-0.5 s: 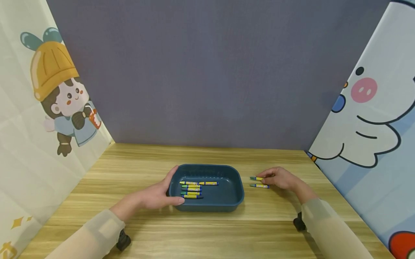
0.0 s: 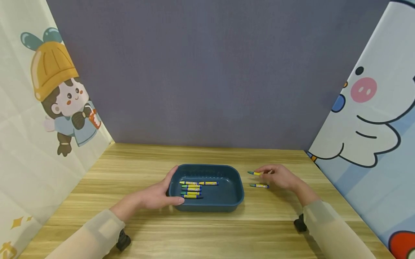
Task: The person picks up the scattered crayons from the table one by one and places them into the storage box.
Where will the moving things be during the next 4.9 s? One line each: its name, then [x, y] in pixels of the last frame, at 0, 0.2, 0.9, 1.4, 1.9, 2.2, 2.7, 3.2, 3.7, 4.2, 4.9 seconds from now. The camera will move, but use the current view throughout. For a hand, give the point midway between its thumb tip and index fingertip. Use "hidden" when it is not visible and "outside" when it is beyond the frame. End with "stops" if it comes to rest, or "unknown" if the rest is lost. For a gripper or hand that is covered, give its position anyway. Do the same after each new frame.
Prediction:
teal crayon with yellow wrapper: [257, 173] [254, 172] [238, 173] [228, 174] [220, 175] [215, 176] [213, 181] [210, 184] stops
right hand: [259, 175] [257, 174] [241, 175] [232, 177] [224, 177] [218, 178] [215, 183] [213, 185] [210, 189] stops

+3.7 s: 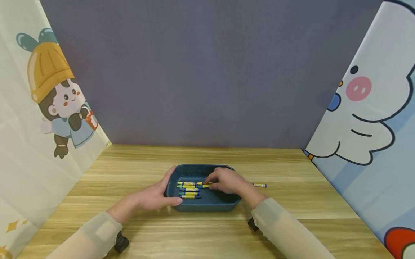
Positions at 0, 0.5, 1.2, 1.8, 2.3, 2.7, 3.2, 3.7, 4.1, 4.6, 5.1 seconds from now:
right hand: [208, 188] [209, 189] [209, 189] [208, 186] [214, 177] [235, 171] [256, 177] [259, 186] stops

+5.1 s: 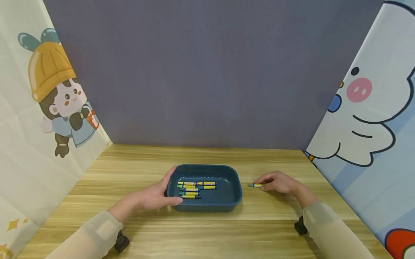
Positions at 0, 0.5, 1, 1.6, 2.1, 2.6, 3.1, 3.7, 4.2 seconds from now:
gray-green crayon with yellow wrapper: [257, 186] [258, 182] [254, 173] [235, 173] [217, 178] [210, 183] [208, 188] stops
right hand: [260, 188] [261, 184] [257, 175] [238, 175] [220, 180] [212, 185] [211, 189] [209, 192] [210, 194]

